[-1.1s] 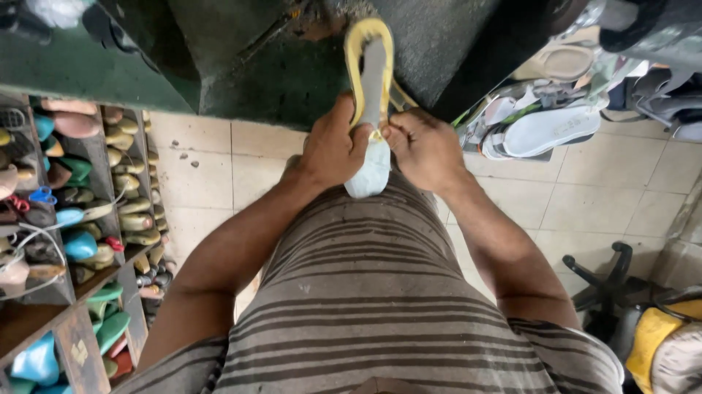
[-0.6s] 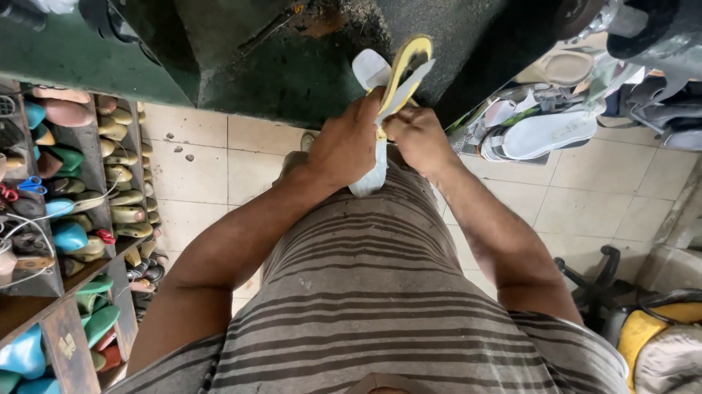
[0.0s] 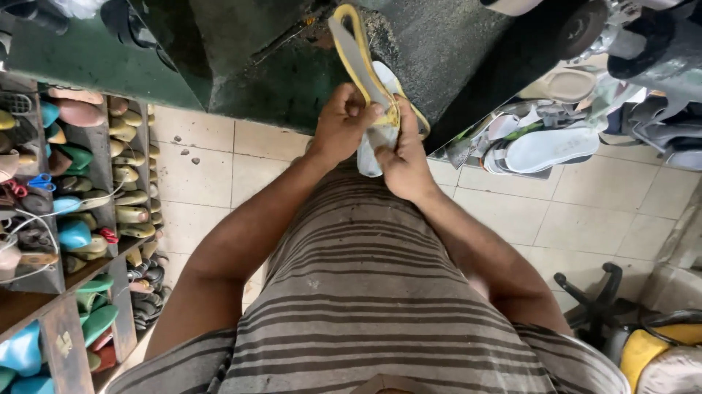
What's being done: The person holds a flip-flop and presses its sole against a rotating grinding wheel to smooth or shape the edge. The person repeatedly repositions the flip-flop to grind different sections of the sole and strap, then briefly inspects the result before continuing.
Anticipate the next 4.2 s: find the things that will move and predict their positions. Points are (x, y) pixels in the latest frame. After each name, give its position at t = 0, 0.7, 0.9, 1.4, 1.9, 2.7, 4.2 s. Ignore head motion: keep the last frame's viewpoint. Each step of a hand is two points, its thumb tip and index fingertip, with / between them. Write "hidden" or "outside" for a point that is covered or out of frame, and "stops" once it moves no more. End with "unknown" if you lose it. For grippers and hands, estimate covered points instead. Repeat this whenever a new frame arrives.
grey flip-flop sole with yellow edge: (373, 96) (378, 105) (378, 105) (371, 111) (388, 117) (410, 128) (498, 99)
thin yellow strip: hidden hidden hidden hidden (327, 71) (346, 83) hidden
left hand: (380, 107)/(365, 106) (392, 131)/(391, 130) (391, 126)/(393, 134) (371, 115)/(371, 124) (318, 82)/(312, 93) (336, 80)/(348, 86) (473, 53)/outside
right hand: (380, 145)/(393, 96) (385, 144)/(402, 116) (384, 144)/(397, 116) (372, 160)/(378, 113) (412, 155)/(377, 139) (432, 165)/(403, 134) (472, 145)/(520, 88)

